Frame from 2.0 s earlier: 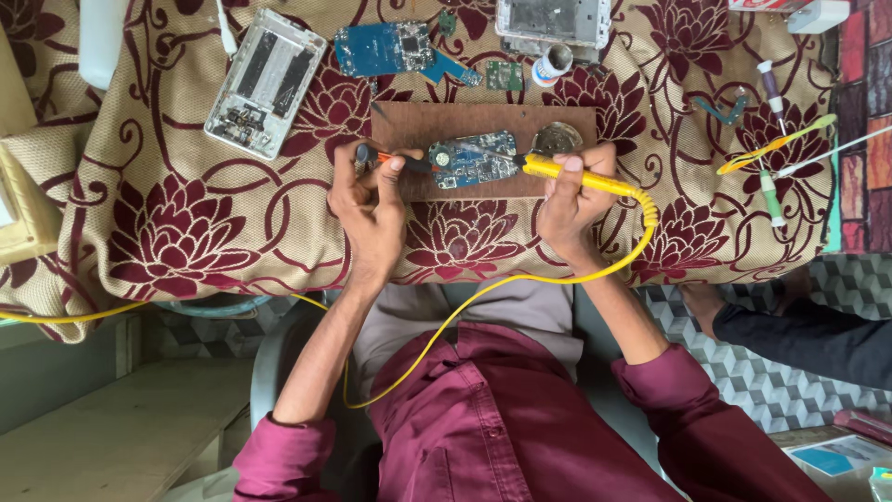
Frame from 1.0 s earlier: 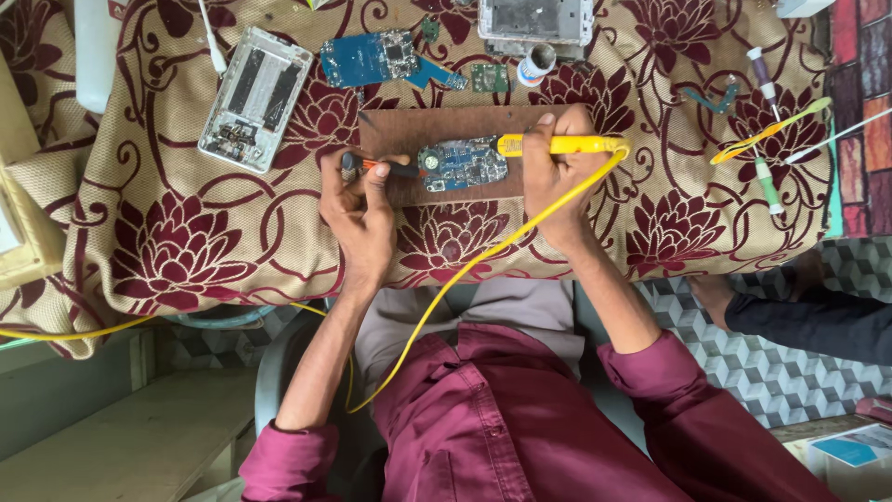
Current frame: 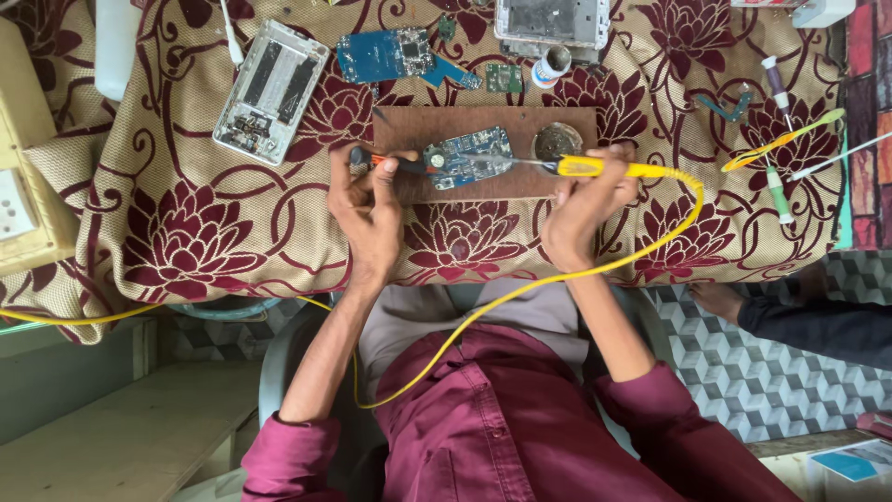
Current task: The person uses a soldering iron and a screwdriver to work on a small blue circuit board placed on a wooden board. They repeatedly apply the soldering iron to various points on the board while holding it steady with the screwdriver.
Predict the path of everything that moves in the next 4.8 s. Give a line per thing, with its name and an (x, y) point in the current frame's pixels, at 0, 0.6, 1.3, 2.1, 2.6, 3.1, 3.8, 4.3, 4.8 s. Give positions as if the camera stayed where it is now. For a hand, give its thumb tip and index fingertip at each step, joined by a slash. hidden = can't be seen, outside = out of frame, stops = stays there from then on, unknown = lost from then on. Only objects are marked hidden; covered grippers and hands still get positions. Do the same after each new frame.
yellow soldering iron: (580, 167) (577, 214) (557, 217) (554, 222) (540, 236) (541, 234) (545, 229) (557, 222) (558, 211)
right hand: (617, 151)/(601, 155) (610, 218)/(601, 203) (578, 231)/(578, 220) (576, 237)/(577, 225) (554, 260)/(571, 244) (557, 252)/(570, 237) (562, 246)/(569, 232) (581, 233)/(580, 222) (586, 219)/(585, 207)

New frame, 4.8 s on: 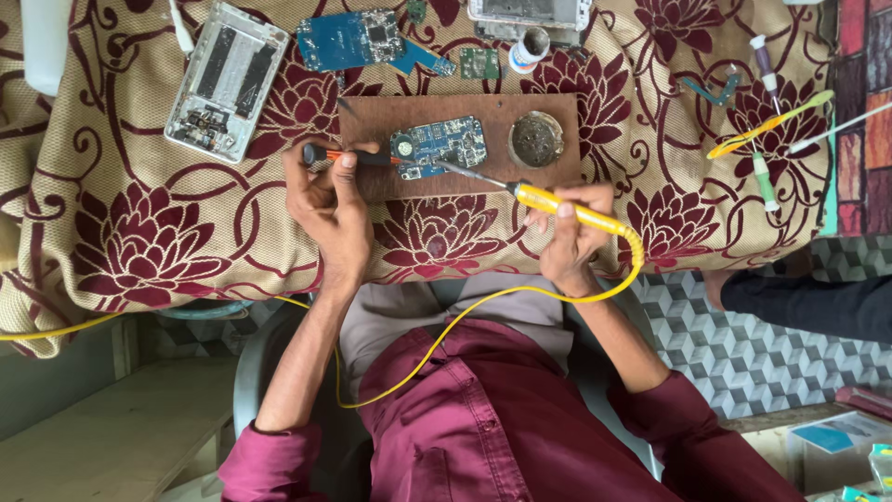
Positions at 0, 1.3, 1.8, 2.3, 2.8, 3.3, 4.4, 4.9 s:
yellow soldering iron: (537, 198) (525, 123) (539, 145) (557, 184) (526, 200) (551, 187) (547, 183) (521, 186)
right hand: (566, 206)/(565, 193) (545, 81)/(556, 120) (568, 118)/(572, 152) (592, 185)/(589, 171) (545, 220)/(554, 200) (570, 210)/(576, 191) (571, 198)/(571, 183) (539, 204)/(549, 189)

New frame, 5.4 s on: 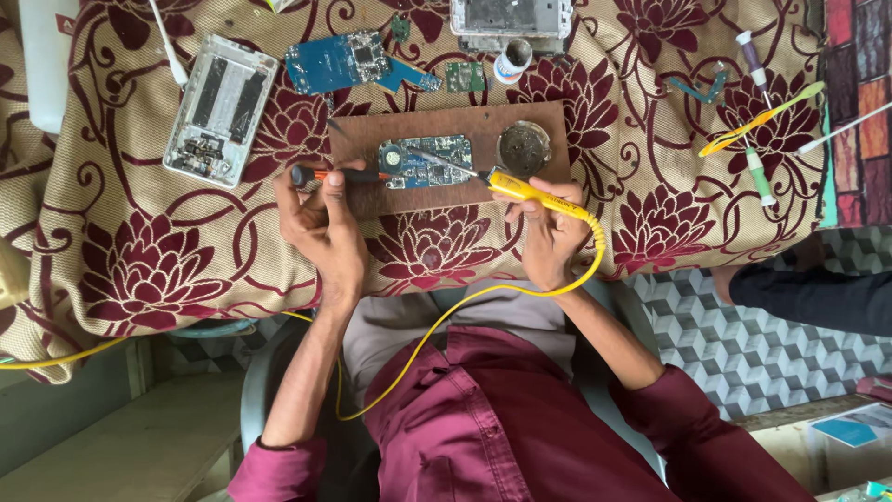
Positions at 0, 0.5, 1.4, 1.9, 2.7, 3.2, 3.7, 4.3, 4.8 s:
yellow soldering iron: (509, 185) (508, 186) (502, 193) (499, 196) (499, 198) (500, 199) (518, 186) (547, 181) (630, 176)
right hand: (530, 199)/(536, 187) (529, 198)/(535, 186) (517, 212)/(530, 195) (517, 216)/(529, 200) (514, 218)/(526, 202) (517, 219)/(526, 201) (543, 197)/(546, 183) (584, 186)/(570, 174) (676, 175)/(665, 179)

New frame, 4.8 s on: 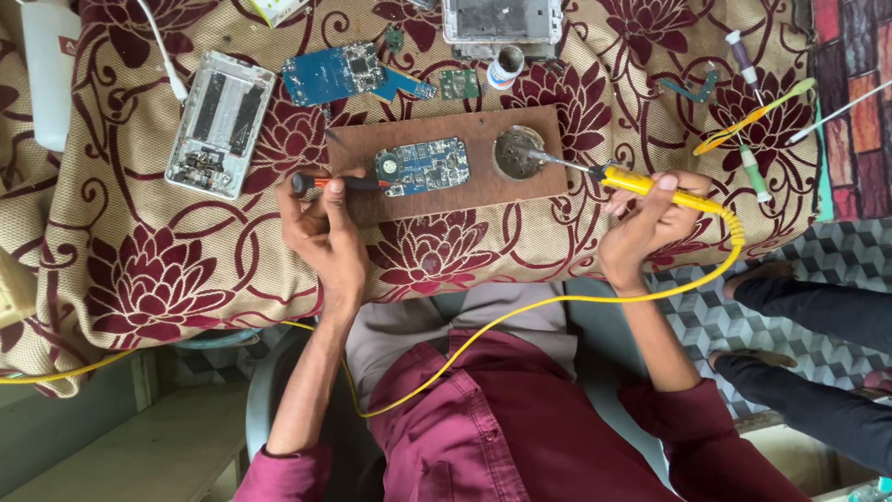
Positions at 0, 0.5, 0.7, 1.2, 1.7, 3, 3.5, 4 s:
yellow soldering iron: (626, 180) (608, 181) (597, 185) (605, 176) (608, 187) (584, 196) (593, 195) (611, 200)
right hand: (671, 179)/(661, 182) (642, 183)/(638, 191) (632, 182)/(631, 189) (640, 169)/(635, 178) (644, 171)/(642, 186) (604, 203)/(611, 207) (619, 197)/(619, 207) (641, 198)/(636, 210)

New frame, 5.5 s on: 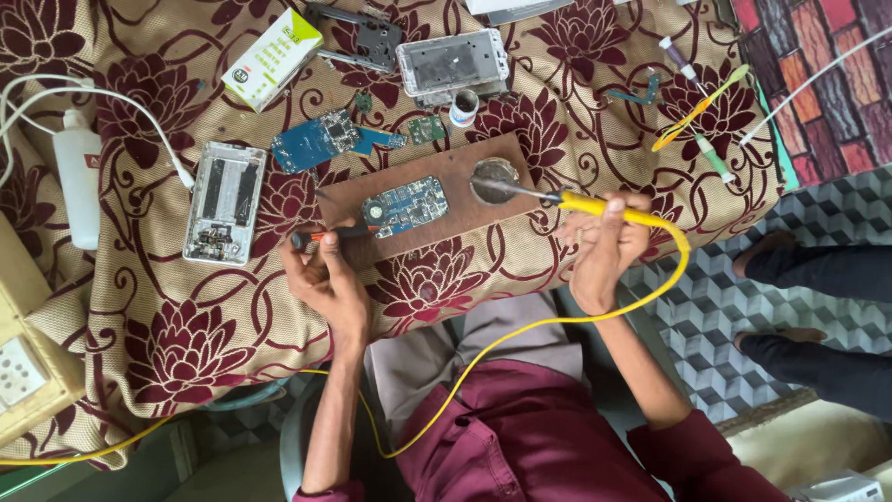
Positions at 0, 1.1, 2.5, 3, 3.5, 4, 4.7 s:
yellow soldering iron: (581, 204) (490, 212) (484, 215) (487, 219) (492, 222) (486, 222) (484, 223)
right hand: (616, 200)/(605, 200) (510, 222)/(513, 211) (505, 227)/(510, 211) (515, 226)/(510, 214) (519, 223)/(514, 212) (511, 224)/(506, 213) (508, 221)/(506, 215)

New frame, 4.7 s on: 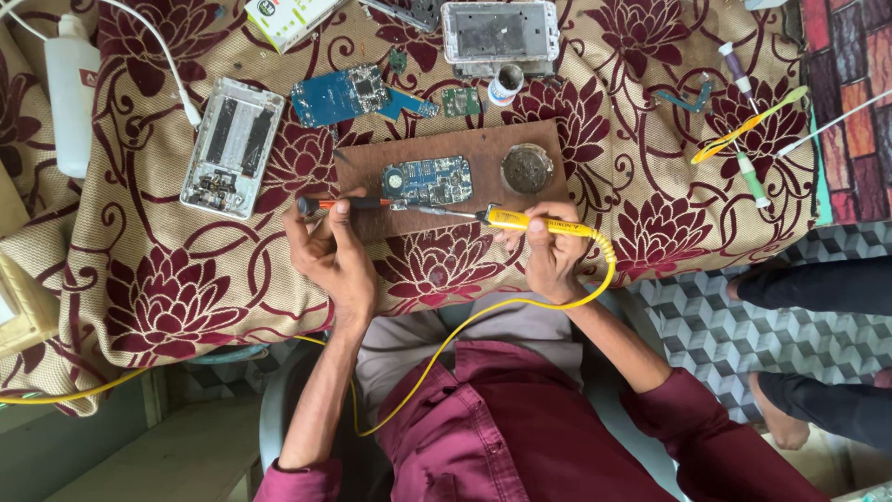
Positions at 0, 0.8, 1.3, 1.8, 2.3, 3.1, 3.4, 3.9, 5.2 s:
yellow soldering iron: (509, 219) (499, 216) (479, 196) (466, 175) (470, 165) (487, 173) (483, 188) (489, 193) (541, 220)
right hand: (536, 221)/(533, 214) (526, 213)/(530, 213) (495, 178)/(517, 195) (473, 144)/(505, 173) (481, 130)/(510, 156) (498, 136)/(516, 159) (504, 159)/(515, 192) (510, 170)/(526, 196) (574, 217)/(562, 213)

